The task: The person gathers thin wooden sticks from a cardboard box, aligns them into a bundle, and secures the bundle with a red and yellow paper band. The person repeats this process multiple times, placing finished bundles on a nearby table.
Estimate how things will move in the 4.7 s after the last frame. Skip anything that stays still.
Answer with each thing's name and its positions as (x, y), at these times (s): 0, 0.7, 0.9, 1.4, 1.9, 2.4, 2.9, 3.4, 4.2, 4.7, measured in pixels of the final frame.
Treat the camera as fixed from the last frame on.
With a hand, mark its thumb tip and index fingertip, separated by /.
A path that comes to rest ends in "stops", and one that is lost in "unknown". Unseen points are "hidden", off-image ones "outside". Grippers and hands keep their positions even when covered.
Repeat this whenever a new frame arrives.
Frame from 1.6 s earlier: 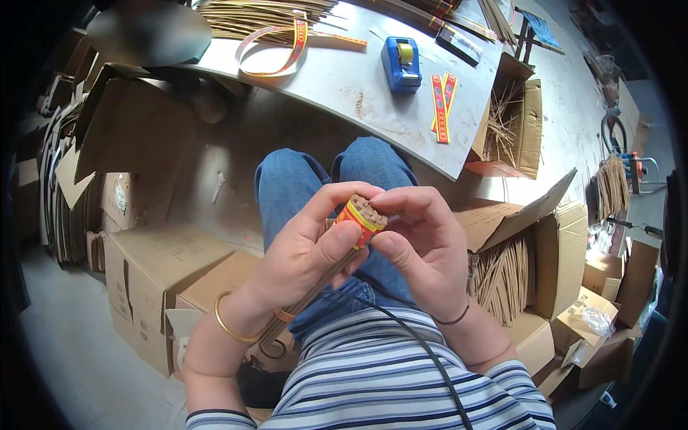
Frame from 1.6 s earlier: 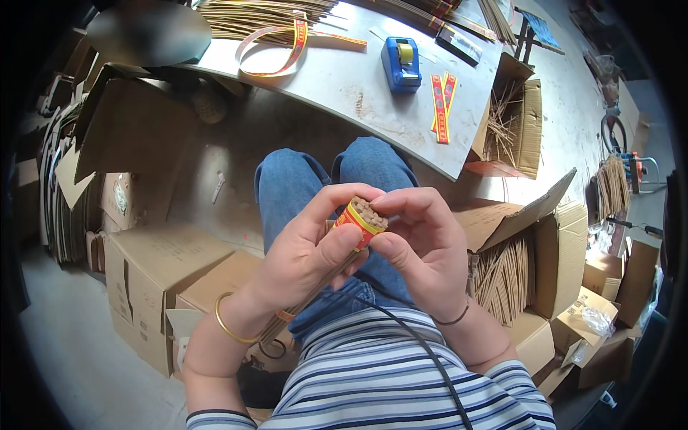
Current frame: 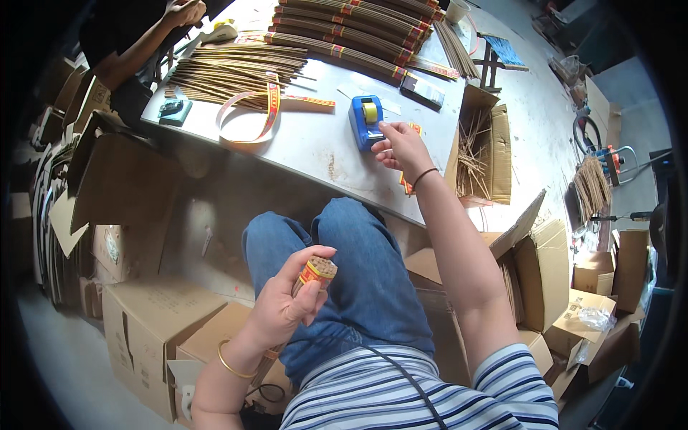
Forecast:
banded bundle of wooden sticks: (304, 288) (302, 299) (304, 299) (287, 345) (308, 354) (324, 368) (333, 368) (350, 357) (360, 355) (288, 339)
red and yellow paper band: (313, 276) (316, 283) (318, 283) (310, 292) (339, 312) (354, 332) (359, 339) (359, 338) (364, 339) (212, 199)
left hand: (320, 283)/(329, 253) (322, 290)/(334, 259) (323, 288)/(336, 258) (310, 298)/(330, 261) (345, 325)/(357, 279) (362, 346)/(374, 297) (364, 348)/(370, 295) (362, 351)/(364, 290) (357, 349)/(372, 300) (137, 236)/(256, 160)
right hand: (381, 125)/(380, 130) (377, 142)/(371, 149) (375, 145)/(373, 155) (363, 203)/(362, 205) (360, 327)/(363, 328) (373, 344)/(372, 346) (371, 359)/(393, 287) (383, 363)/(361, 276) (372, 354)/(370, 281) (371, 328)/(308, 286)

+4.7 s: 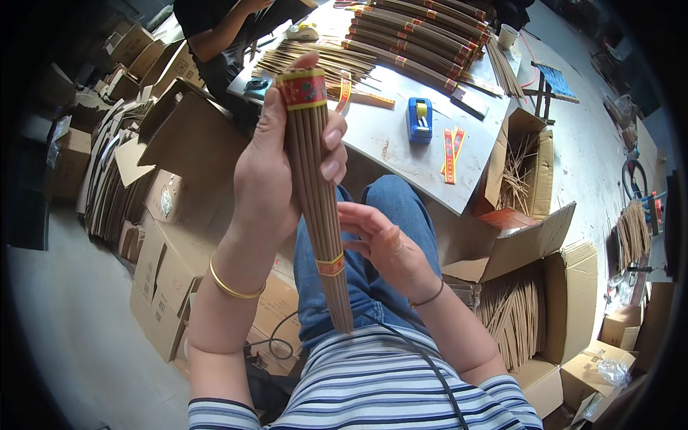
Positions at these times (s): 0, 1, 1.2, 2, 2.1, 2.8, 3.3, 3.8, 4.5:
banded bundle of wooden sticks: (318, 204) (318, 209) (315, 204) (316, 173) (326, 172) (305, 236) (349, 232) (352, 224) (302, 224)
red and yellow paper band: (303, 90) (227, 76) (216, 75) (247, 57) (245, 78) (246, 179) hidden hidden hidden
red and yellow paper band: (449, 157) (449, 157) (449, 157) (449, 157) (449, 157) (449, 157) (446, 160) (446, 162) (375, 210)
left hand: (257, 93)/(330, 81) (263, 85)/(258, 110) (258, 83)/(253, 110) (337, 203)/(373, 198) (367, 204)/(372, 212) (367, 283)/(390, 262) (370, 243)/(360, 235) (378, 235)/(368, 230) (346, 186)/(342, 191)
right hand: (386, 237)/(343, 209) (360, 315)/(362, 305) (360, 299)/(367, 284) (366, 311)/(375, 313) (359, 302)/(372, 308) (368, 298)/(386, 311) (446, 189)/(453, 177) (445, 185)/(457, 187) (413, 237)/(421, 233)

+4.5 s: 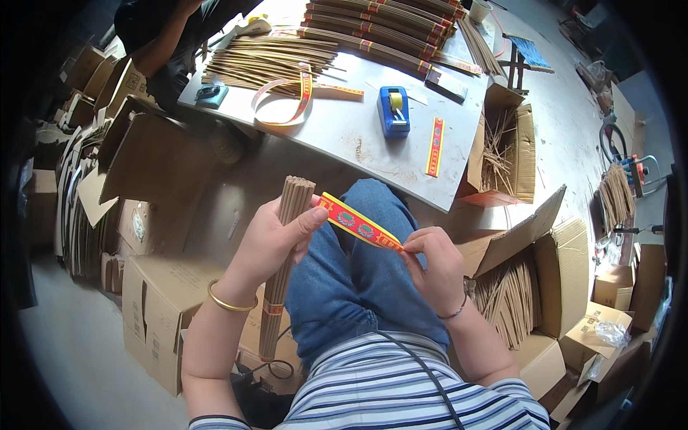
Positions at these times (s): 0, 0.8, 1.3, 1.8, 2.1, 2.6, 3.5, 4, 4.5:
banded bundle of wooden sticks: (282, 261) (327, 303) (323, 307) (338, 314) (352, 326) (359, 343) (367, 371) (363, 391) (337, 345)
red and yellow paper band: (359, 225) (370, 338) (369, 323) (377, 332) (375, 345) (381, 355) (398, 376) (411, 390) (405, 364)
left hand: (326, 212)/(321, 213) (376, 293)/(352, 272) (368, 296)/(351, 276) (360, 325)/(347, 285) (345, 325)/(358, 306) (341, 325)/(369, 330) (362, 346)/(382, 365) (378, 362)/(393, 388) (400, 364)/(404, 345)
right hand: (405, 249)/(414, 246) (374, 334)/(393, 320) (375, 320)/(395, 319) (365, 332)/(387, 328) (378, 346)/(398, 330) (376, 363)/(403, 337) (396, 384)/(406, 354) (410, 405)/(400, 348) (434, 381)/(412, 304)

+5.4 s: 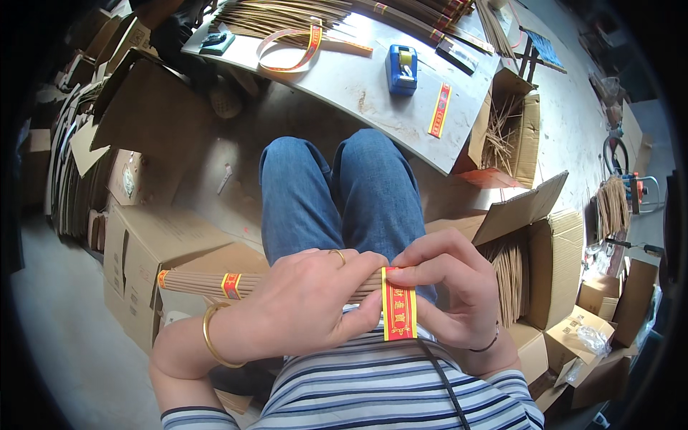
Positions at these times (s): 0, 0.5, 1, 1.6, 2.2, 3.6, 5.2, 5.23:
banded bundle of wooden sticks: (274, 287) (269, 281) (274, 283) (279, 288) (286, 285) (365, 269) (315, 218) (314, 218)
red and yellow paper band: (162, 279) (158, 272) (167, 273) (177, 280) (185, 278) hidden hidden hidden
red and yellow paper band: (399, 304) (396, 284) (405, 300) (410, 303) (404, 298) (375, 260) (344, 184) (342, 186)
left hand: (377, 301)/(377, 272) (378, 294)/(380, 266) (378, 298)/(389, 266) (383, 301)/(396, 264) (391, 288)/(388, 273) (354, 224)/(388, 252) (344, 191)/(357, 166) (342, 192)/(356, 167)
right hand: (401, 297)/(398, 278) (397, 291)/(393, 274) (405, 308)/(394, 298) (406, 310)/(396, 307) (406, 310)/(394, 306) (394, 272)/(413, 267) (405, 83)/(407, 89) (405, 80)/(407, 87)

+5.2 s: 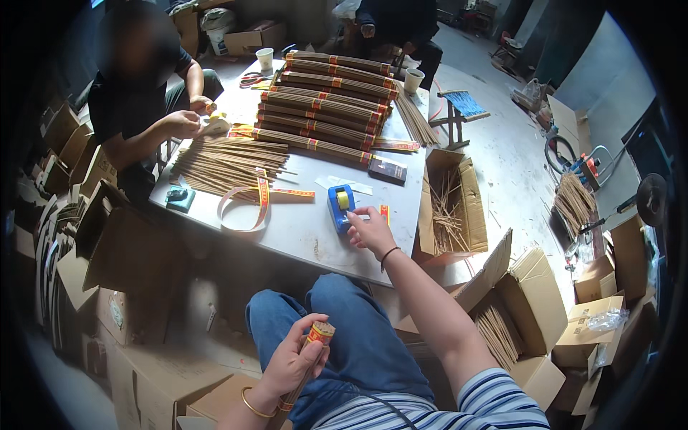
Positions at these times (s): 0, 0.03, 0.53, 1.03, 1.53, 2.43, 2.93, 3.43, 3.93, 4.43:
banded bundle of wooden sticks: (304, 365) (303, 366) (300, 372) (299, 368) (301, 378) (331, 414) (335, 414) (345, 402) (334, 417) (262, 318)
red and yellow paper band: (318, 336) (317, 338) (314, 344) (312, 343) (316, 341) (354, 378) (359, 384) (360, 379) (351, 380) (189, 222)
left hand: (319, 343)/(325, 318) (319, 344)/(324, 319) (314, 351)/(320, 325) (312, 349)/(319, 324) (315, 344)/(321, 318) (356, 390)/(363, 350) (361, 394)/(364, 354) (368, 398)/(360, 355) (337, 386)/(355, 348) (145, 235)/(224, 215)
right hand: (347, 220)/(350, 221) (346, 215)/(350, 218) (347, 217)/(344, 222) (348, 227)/(346, 233) (348, 278)/(343, 281) (367, 388)/(369, 386) (370, 391)/(396, 317) (357, 395)/(349, 340) (373, 382)/(344, 338) (305, 389)/(293, 363)

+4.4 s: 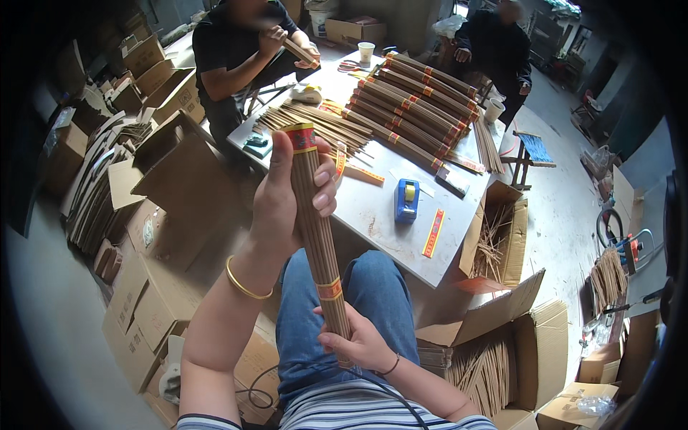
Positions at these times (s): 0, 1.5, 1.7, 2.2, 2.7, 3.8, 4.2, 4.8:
bunch of loose wooden sticks: hidden hidden hidden hidden hidden (496, 370) (501, 368) (527, 364)
left hand: (261, 133)/(329, 147) (318, 260)/(324, 259) (305, 252)/(311, 251) (322, 277)/(327, 278) (332, 282)/(337, 282) (350, 286)/(355, 287) unknown
right hand: (320, 337)/(319, 312) (584, 319)/(586, 317) (484, 371)/(497, 371) (462, 385)/(494, 373) (492, 378)/(507, 371) (487, 382)/(503, 373) (493, 383)/(504, 378) (510, 403)/(516, 384)

